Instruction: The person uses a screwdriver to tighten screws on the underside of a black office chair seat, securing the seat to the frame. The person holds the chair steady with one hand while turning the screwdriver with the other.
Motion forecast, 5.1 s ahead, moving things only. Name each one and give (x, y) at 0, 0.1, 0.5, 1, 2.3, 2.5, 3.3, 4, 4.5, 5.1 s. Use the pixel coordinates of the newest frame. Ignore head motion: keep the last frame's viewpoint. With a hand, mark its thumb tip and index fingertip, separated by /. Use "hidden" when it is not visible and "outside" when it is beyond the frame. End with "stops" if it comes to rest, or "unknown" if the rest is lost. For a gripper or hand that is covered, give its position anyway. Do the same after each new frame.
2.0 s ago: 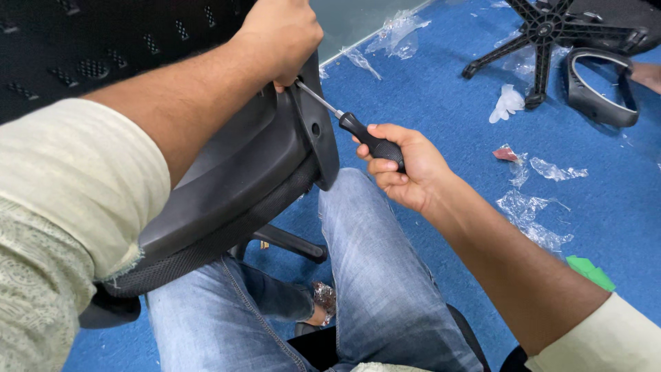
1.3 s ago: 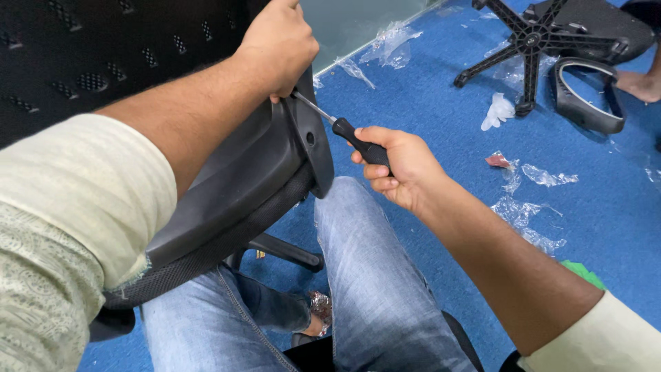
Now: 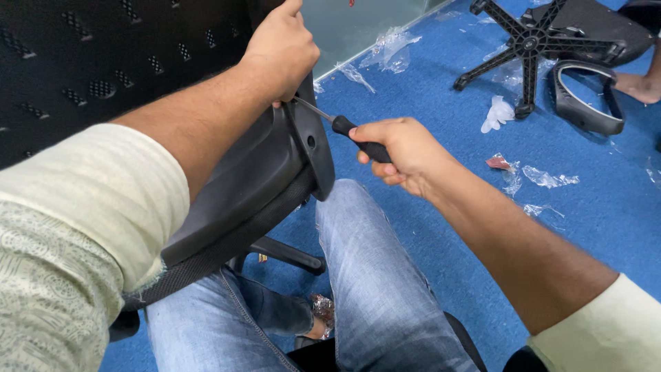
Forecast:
black-handled screwdriver: (344, 126) (346, 123) (342, 138) (338, 131) (349, 125) (342, 117) (343, 130) (342, 138) (348, 146) (336, 145)
left hand: (269, 93)/(271, 74) (270, 94)/(271, 73) (269, 89)/(276, 69) (269, 93)/(273, 70) (272, 84)/(277, 65) (275, 80)/(279, 62) (277, 82)/(277, 78) (268, 88)/(275, 70) (271, 86)/(274, 78) (272, 88)/(276, 77)
right hand: (357, 133)/(356, 143) (358, 140)/(353, 120) (358, 142)/(352, 153) (347, 132)/(349, 147) (363, 128)/(360, 137) (357, 133)/(352, 109) (365, 129)/(352, 142) (343, 159)/(351, 143) (369, 149)/(361, 162) (348, 158)/(339, 162)

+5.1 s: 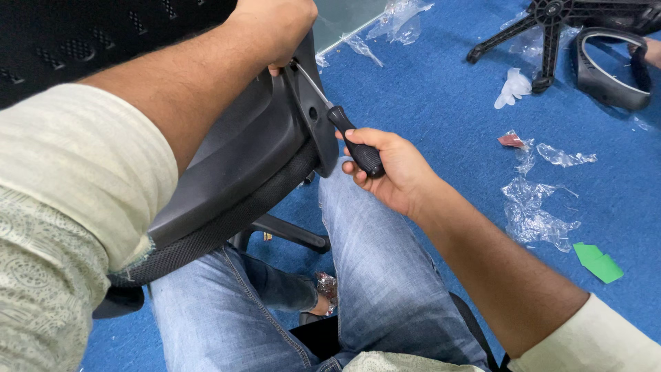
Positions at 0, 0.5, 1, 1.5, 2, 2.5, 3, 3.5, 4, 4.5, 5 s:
black-handled screwdriver: (339, 118) (336, 120) (336, 116) (345, 97) (345, 95) (342, 103) (341, 99) (342, 105) (346, 96) stops
right hand: (352, 132)/(342, 137) (347, 134)/(338, 140) (351, 121)/(336, 131) (352, 103)/(354, 117) (367, 98)/(349, 104) (356, 107)/(356, 119) (362, 97)/(366, 120) (356, 104)/(339, 117) (356, 113)/(362, 110) (369, 101)/(354, 111) (352, 114)/(355, 102)

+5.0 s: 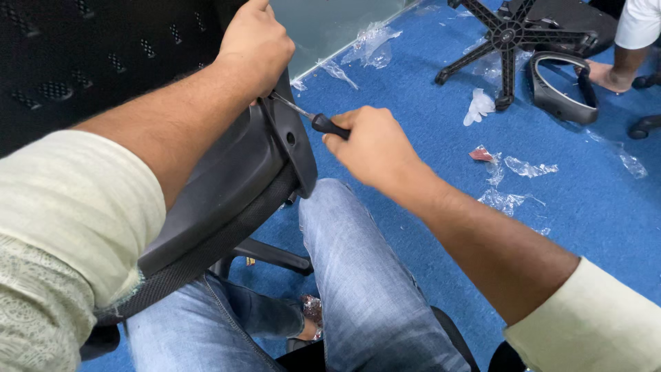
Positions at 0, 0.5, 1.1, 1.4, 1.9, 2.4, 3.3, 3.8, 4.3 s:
right hand: (327, 139)/(330, 127) (343, 129)/(329, 131) (325, 143)/(322, 120) (333, 125)/(321, 143) (341, 128)/(320, 142) (338, 145)/(334, 120) (333, 133)/(327, 143) (341, 137)/(322, 135) (324, 142)/(324, 141)

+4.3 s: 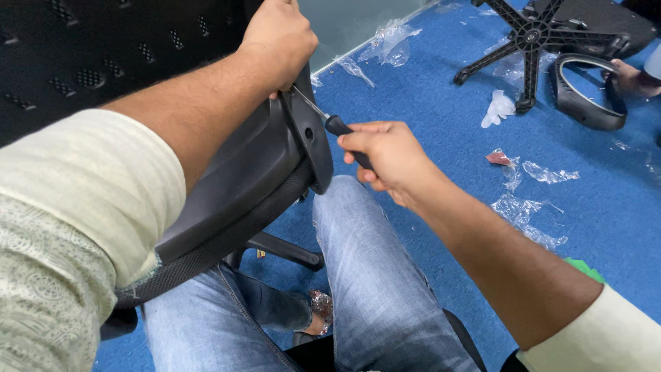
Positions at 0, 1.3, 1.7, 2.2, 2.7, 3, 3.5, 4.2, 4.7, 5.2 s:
black-handled screwdriver: (337, 126) (338, 127) (342, 129) (337, 125) (340, 129) (340, 130) (347, 123) (338, 128) (344, 123) (342, 113)
left hand: (270, 79)/(274, 62) (269, 80)/(273, 69) (269, 78)/(271, 72) (268, 78)/(272, 70) (274, 74)/(274, 72) (280, 74)/(279, 74) (278, 75)/(279, 76) (268, 83)/(269, 64) stops
right hand: (343, 137)/(343, 136) (354, 146)/(350, 131) (366, 133)/(345, 142) (351, 144)/(346, 124) (360, 126)/(339, 138) (346, 148)/(351, 124) (379, 121)/(353, 140) (366, 131)/(339, 124) (367, 121)/(352, 133) (370, 111)/(343, 104)

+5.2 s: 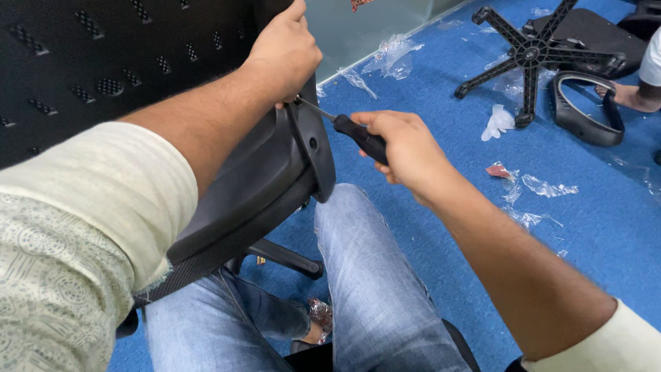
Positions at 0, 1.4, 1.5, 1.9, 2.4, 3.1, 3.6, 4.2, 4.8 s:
black-handled screwdriver: (345, 126) (346, 137) (346, 136) (344, 137) (344, 141) (347, 131) (343, 129) (347, 132) (345, 135)
right hand: (372, 125)/(346, 117) (376, 139)/(353, 152) (372, 136)/(345, 147) (359, 156)/(359, 134) (370, 145)/(345, 156) (382, 138)/(364, 123) (355, 139)/(344, 137) (371, 142)/(360, 142) (353, 154)/(356, 126)

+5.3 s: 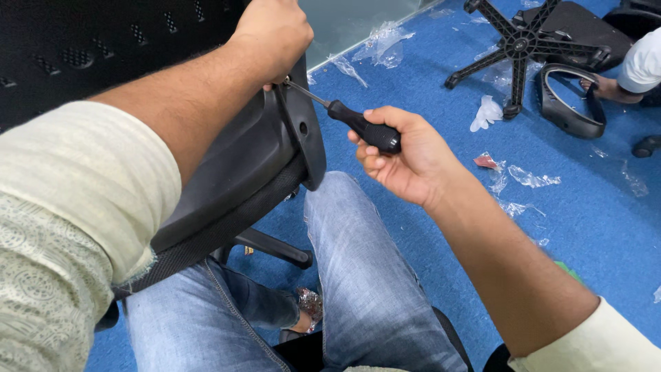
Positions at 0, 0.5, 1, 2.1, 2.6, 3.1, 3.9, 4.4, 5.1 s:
black-handled screwdriver: (342, 113) (339, 116) (340, 116) (342, 115) (339, 122) (339, 123) (366, 168) (383, 187) (384, 193)
black office chair: (217, 157) (217, 156) (216, 157) (217, 158) (216, 156) (216, 157) (192, 154) (190, 125) (187, 125)
left hand: (262, 74)/(269, 63) (264, 73)/(266, 63) (260, 75)/(269, 61) (264, 71)/(267, 67) (263, 74)/(266, 68) (267, 72)/(268, 69) (264, 96)/(269, 64) (289, 170)/(303, 133) (289, 177)/(301, 142)
right hand: (373, 110)/(358, 122) (350, 133)/(352, 109) (364, 115)/(361, 129) (372, 111)/(353, 126) (374, 128)/(367, 139) (366, 125)/(353, 135) (387, 177)/(373, 179) (407, 192)/(394, 204) (406, 201)/(392, 207)

